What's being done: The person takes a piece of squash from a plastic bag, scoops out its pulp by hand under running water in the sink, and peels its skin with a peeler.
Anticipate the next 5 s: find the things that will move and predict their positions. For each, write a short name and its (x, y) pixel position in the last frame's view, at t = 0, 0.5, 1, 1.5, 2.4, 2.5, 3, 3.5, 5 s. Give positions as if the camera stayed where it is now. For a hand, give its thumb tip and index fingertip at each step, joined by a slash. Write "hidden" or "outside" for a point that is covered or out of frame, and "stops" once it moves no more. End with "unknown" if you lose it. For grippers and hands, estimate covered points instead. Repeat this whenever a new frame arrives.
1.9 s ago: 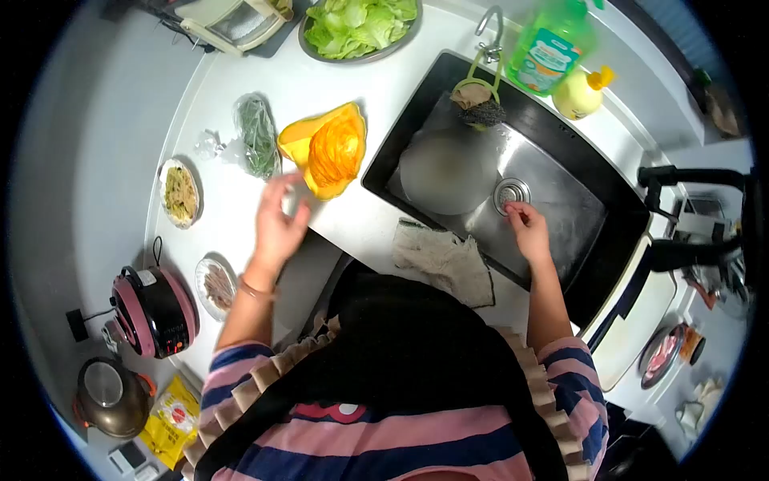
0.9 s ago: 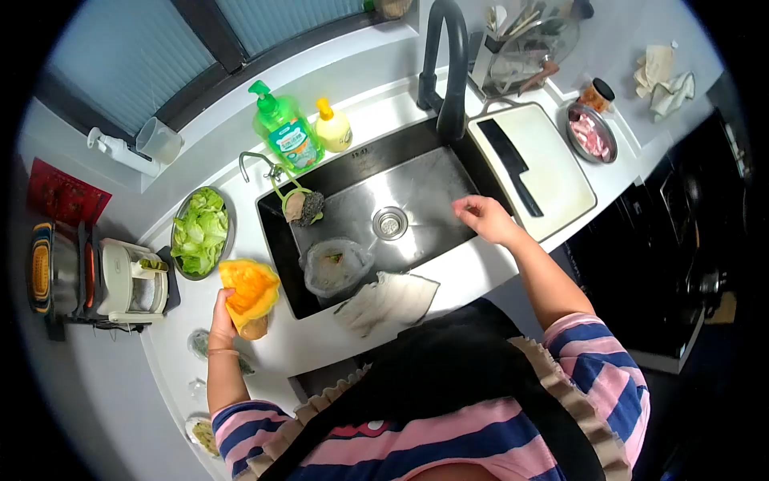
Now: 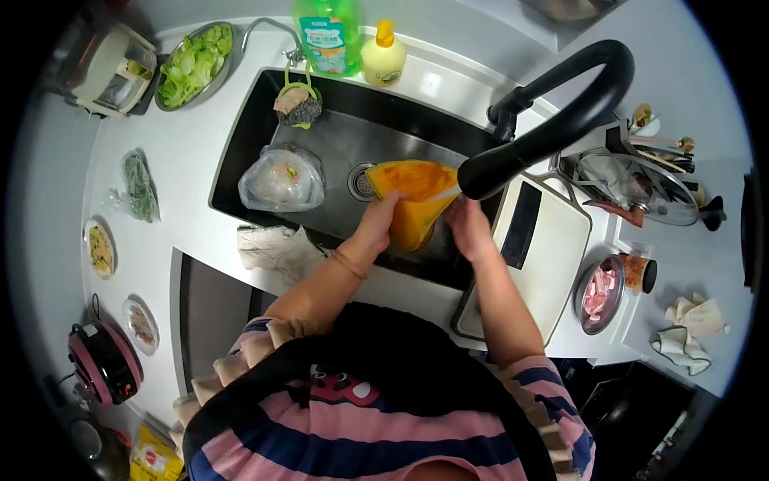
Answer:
orange butternut squash piece: (415, 198) (405, 194) (404, 203) (396, 203) (398, 197) (398, 200) (398, 196) (399, 209) (399, 190)
left hand: (402, 192)/(408, 185) (406, 211)/(401, 185) (402, 221)/(401, 189) (399, 219)/(395, 184) stops
right hand: (470, 187)/(447, 178) (431, 166)/(425, 170) (407, 196)/(421, 177) (410, 185)/(409, 173) (418, 215)/(408, 199) (416, 196)/(406, 179) (408, 203)/(399, 190) (391, 191)/(391, 184) (394, 201)/(388, 191)

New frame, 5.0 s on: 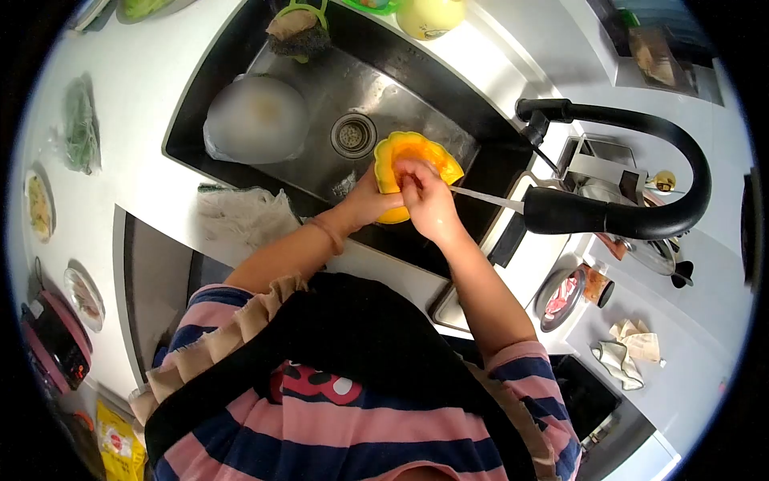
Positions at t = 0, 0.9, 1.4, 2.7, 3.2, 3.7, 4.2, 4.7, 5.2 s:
orange butternut squash piece: (408, 166) (409, 165) (412, 169) (408, 164) (399, 163) (387, 169) (394, 171) (402, 173) (409, 176)
bit of orange squash pulp: hidden hidden hidden (425, 191) (433, 142) (393, 127) (302, 121) (269, 121) (269, 121)
left hand: (412, 200)/(409, 157) (410, 203)/(408, 154) (409, 200)/(404, 149) (410, 197)/(404, 153) (403, 184)/(391, 147) (405, 184)/(388, 160) (405, 185)/(399, 166) (409, 191)/(404, 171) (414, 202)/(408, 161)
right hand: (405, 181)/(400, 167) (416, 193)/(407, 176) (443, 187)/(440, 174) (428, 163)/(420, 178) (421, 153)/(421, 161) (363, 146)/(370, 137) (261, 132)/(266, 124) (234, 131)/(242, 121) (433, 164)/(427, 146)

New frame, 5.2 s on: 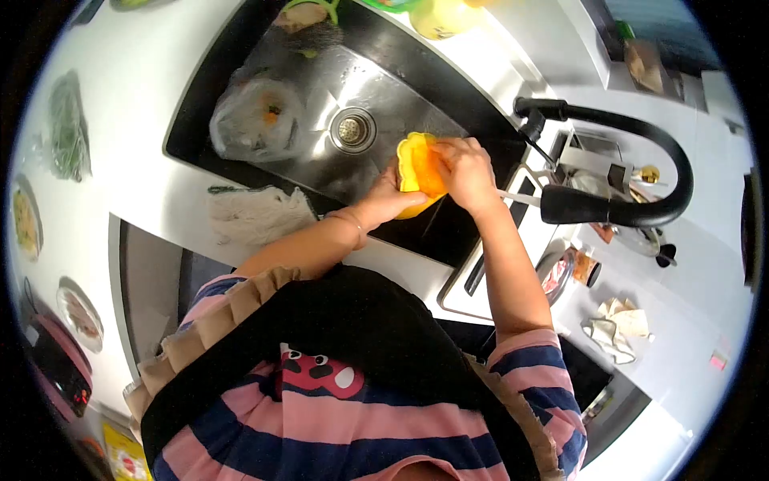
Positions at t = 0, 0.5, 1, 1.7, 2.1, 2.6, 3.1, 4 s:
bit of orange squash pulp: hidden hidden hidden hidden hidden (420, 179) (429, 166) (433, 141)
left hand: (426, 196)/(417, 157) (420, 198)/(419, 159) (424, 199)/(422, 154) (419, 194)/(414, 154) (420, 198)/(416, 156) (420, 194)/(415, 153) (427, 199)/(423, 155) (418, 185)/(399, 154)
right hand: (444, 160)/(438, 142) (438, 184)/(438, 171) (435, 186)/(437, 184) (430, 177)/(426, 163) (428, 185)/(430, 179) (429, 185)/(424, 190) (441, 169)/(431, 167) (437, 153)/(435, 146)

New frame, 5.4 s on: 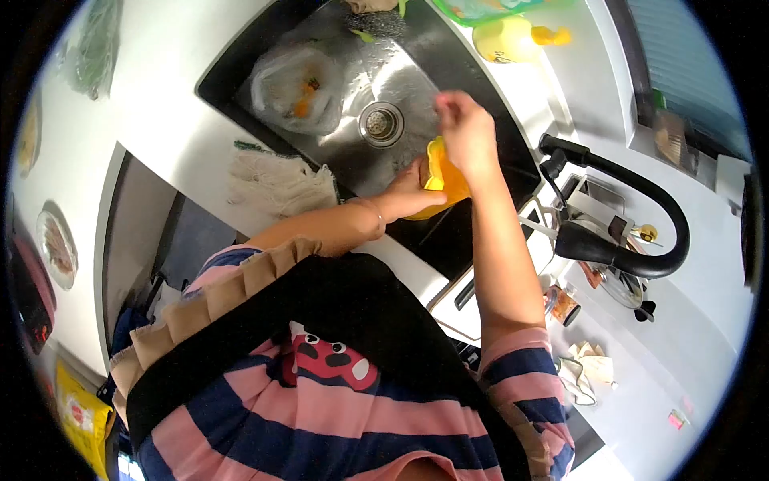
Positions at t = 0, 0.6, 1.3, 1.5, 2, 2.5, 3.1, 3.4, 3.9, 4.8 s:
bit of orange squash pulp: hidden hidden hidden hidden hidden hidden hidden hidden (476, 178) (424, 131)
left hand: (450, 199)/(438, 156) (442, 200)/(444, 167) (439, 196)/(443, 165) (441, 203)/(447, 169) (446, 207)/(453, 177) (444, 209)/(454, 183) (444, 213)/(453, 180) (441, 217)/(450, 179) (441, 218)/(451, 177) (451, 197)/(450, 160)
right hand: (442, 106)/(442, 99) (468, 188)/(468, 175) (465, 193)/(467, 190) (483, 178)/(486, 170) (473, 176)/(477, 176) (448, 186)/(450, 182) (478, 181)/(478, 174) (456, 184)/(460, 178) (474, 182)/(480, 176) (433, 138)/(438, 133)

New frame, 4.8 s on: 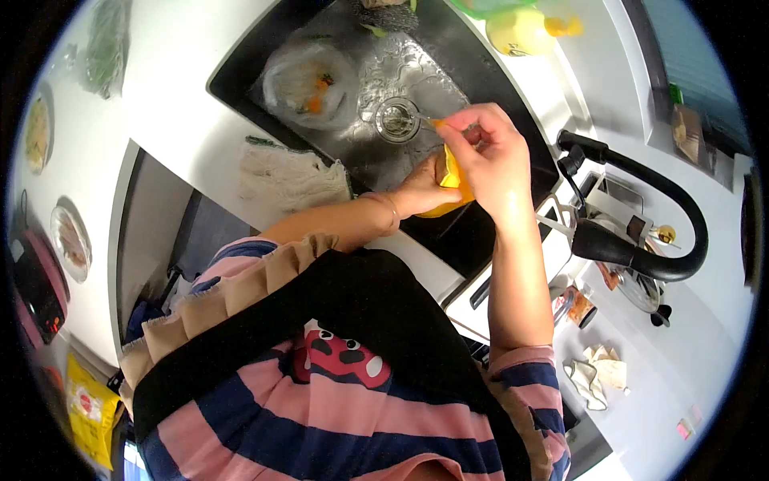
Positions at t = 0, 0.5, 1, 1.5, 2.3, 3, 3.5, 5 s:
orange butternut squash piece: (454, 180) (427, 214) (429, 213) (447, 182) (485, 201) (483, 191) (477, 194) (501, 190)
bit of orange squash pulp: (436, 124) (319, 84) hidden hidden hidden hidden hidden hidden
left hand: (466, 193)/(466, 155) (476, 187)/(476, 165) (474, 181)/(474, 169) (470, 190)/(466, 155) (491, 154)/(489, 176) (483, 155)/(487, 171) (469, 187)/(488, 214) (499, 190)/(495, 186)
right hand: (445, 131)/(451, 126) (326, 85)/(328, 83) (324, 81)/(329, 77) (381, 75)/(375, 68) (524, 192)/(509, 178) (518, 191)/(511, 170) (523, 197)/(510, 177) (525, 211)/(513, 212)

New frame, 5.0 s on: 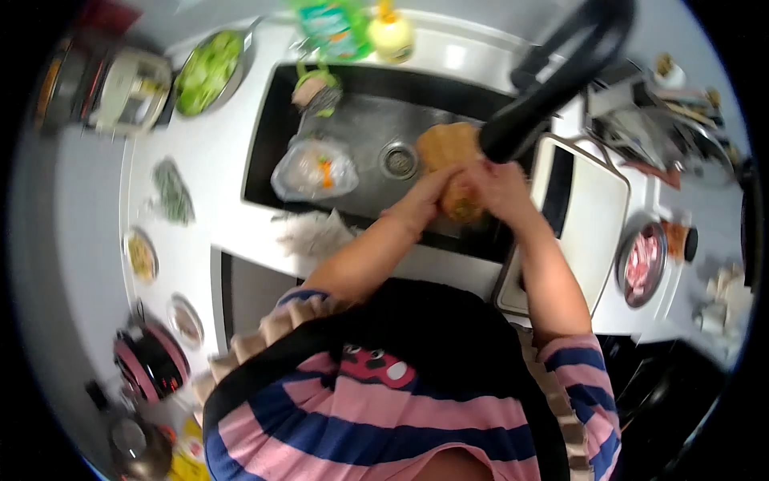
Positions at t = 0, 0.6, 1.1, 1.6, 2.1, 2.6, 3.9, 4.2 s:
orange butternut squash piece: (454, 162) (424, 176) (372, 163) (353, 170) (381, 186) (390, 229) (389, 268) (388, 265)
off-white dishcloth: (312, 233) (312, 233) (312, 233) (335, 256) (389, 263) (430, 277) stops
left hand: (462, 163)/(468, 164) (421, 172)/(428, 174) (351, 157)/(371, 154) (329, 163)/(353, 158) (365, 179)/(385, 180) (376, 224)/(390, 223) (388, 294)/(356, 251) (383, 300)/(351, 254)
right hand: (469, 164)/(467, 173) (545, 106)/(541, 107) (437, 207)/(437, 190) (365, 271)/(348, 261) (393, 286)/(379, 272) (438, 267)/(443, 248) (441, 234)/(436, 209) (520, 258)/(515, 247)

